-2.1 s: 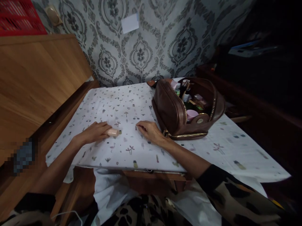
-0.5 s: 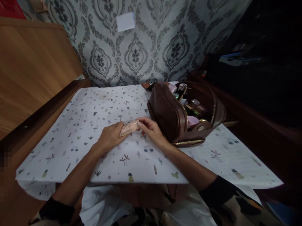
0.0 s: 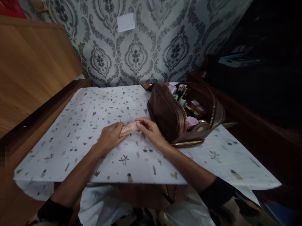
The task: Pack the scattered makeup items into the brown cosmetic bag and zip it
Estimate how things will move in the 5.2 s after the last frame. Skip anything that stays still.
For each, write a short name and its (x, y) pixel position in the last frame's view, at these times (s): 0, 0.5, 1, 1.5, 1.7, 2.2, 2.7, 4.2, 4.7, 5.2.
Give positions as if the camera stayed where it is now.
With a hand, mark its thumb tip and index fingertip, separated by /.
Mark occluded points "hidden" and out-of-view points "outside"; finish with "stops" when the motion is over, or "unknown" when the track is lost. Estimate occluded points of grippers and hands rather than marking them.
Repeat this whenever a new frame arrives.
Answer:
beige cosmetic tube: (127, 129) (128, 130) (129, 130) (135, 122) (152, 118) (233, 111) (262, 96) (210, 95) (205, 100) (202, 101)
brown leather cosmetic bag: (184, 116) (184, 116) (184, 116) (184, 116) (184, 116) (184, 116) (187, 120) (178, 120) stops
left hand: (126, 133)/(122, 131) (124, 132)/(122, 131) (124, 130)/(122, 127) (112, 115)/(112, 112) (127, 101)/(125, 98) (181, 83)/(179, 80) (183, 90)/(178, 96) (175, 88)/(177, 89) (166, 89)/(171, 92) (165, 93)/(168, 96)
right hand: (136, 124)/(134, 121) (136, 123)/(137, 126) (136, 124)/(137, 127) (148, 135)/(145, 124) (156, 139)/(156, 122) (223, 134)/(208, 112) (247, 108)/(224, 99) (198, 100)/(191, 102) (192, 102)/(189, 92) (189, 104)/(187, 98)

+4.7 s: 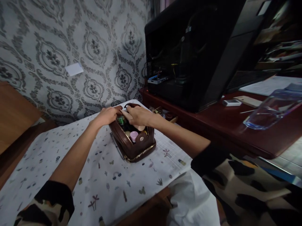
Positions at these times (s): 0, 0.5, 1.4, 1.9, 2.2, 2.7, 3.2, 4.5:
left hand: (115, 114)/(121, 114) (115, 118)/(120, 118) (123, 112)/(124, 115) (119, 116)/(122, 109) (120, 115)/(122, 109) (122, 111)/(128, 106) (123, 111)/(130, 108) (113, 113)/(119, 111)
right hand: (131, 121)/(128, 113) (130, 122)/(130, 117) (127, 119)/(124, 115) (129, 108)/(129, 110) (130, 108)/(128, 111) (129, 104)/(128, 109) (131, 106)/(129, 111) (127, 133)/(130, 117)

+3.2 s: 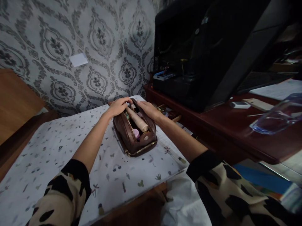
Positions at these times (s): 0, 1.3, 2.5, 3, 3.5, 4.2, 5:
left hand: (126, 105)/(134, 103) (117, 107)/(122, 105) (116, 98)/(117, 101) (119, 98)/(120, 99) (124, 96)/(123, 95) (121, 96)/(121, 92) (120, 96)/(119, 91)
right hand: (136, 101)/(133, 106) (130, 128)/(134, 112) (125, 129)/(128, 117) (124, 131)/(128, 116) (124, 131)/(128, 115) (118, 121)/(123, 110) (129, 102)/(127, 99)

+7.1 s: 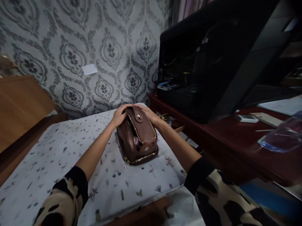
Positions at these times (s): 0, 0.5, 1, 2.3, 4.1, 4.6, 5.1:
left hand: (129, 111)/(133, 107) (138, 127)/(143, 115) (136, 138)/(143, 124) (132, 141)/(135, 126) (125, 108)/(122, 108) (125, 106)/(122, 105) (125, 106)/(123, 107)
right hand: (135, 109)/(131, 106) (140, 128)/(140, 114) (151, 132)/(148, 121) (132, 136)/(136, 121) (134, 136)/(132, 127) stops

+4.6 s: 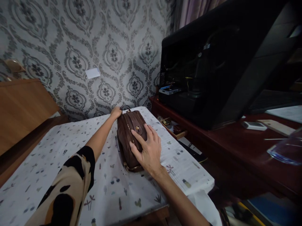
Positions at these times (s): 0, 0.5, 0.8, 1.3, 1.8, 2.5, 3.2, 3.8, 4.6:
left hand: (125, 109)/(123, 108) (125, 109)/(124, 111) (133, 110)/(130, 111) (132, 109)/(129, 109) (131, 105)/(130, 107) (123, 110)/(120, 113) (135, 111)/(131, 109) (134, 114)/(134, 111) (132, 107)/(130, 109)
right hand: (132, 141)/(131, 131) (132, 141)/(132, 131) (132, 141)/(132, 131) (129, 142)/(133, 127) (126, 135)/(132, 123) (127, 135)/(129, 125) (125, 132)/(129, 122) (123, 131)/(127, 123) (132, 130)/(130, 124)

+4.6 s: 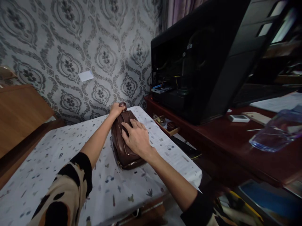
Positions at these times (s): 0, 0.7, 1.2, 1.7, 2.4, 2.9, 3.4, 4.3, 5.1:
left hand: (125, 107)/(124, 109) (121, 108)/(119, 109) (117, 109)/(114, 114) (123, 111)/(123, 109) (128, 109)/(125, 111) (118, 112)/(116, 112) (117, 113)/(115, 113) (121, 117)/(117, 116) unknown
right hand: (123, 130)/(122, 123) (119, 133)/(122, 124) (118, 138)/(122, 127) (122, 135)/(123, 125) (123, 134)/(127, 125) (122, 139)/(123, 130) (123, 138)/(124, 132) (127, 137)/(132, 126) (125, 139)/(135, 125)

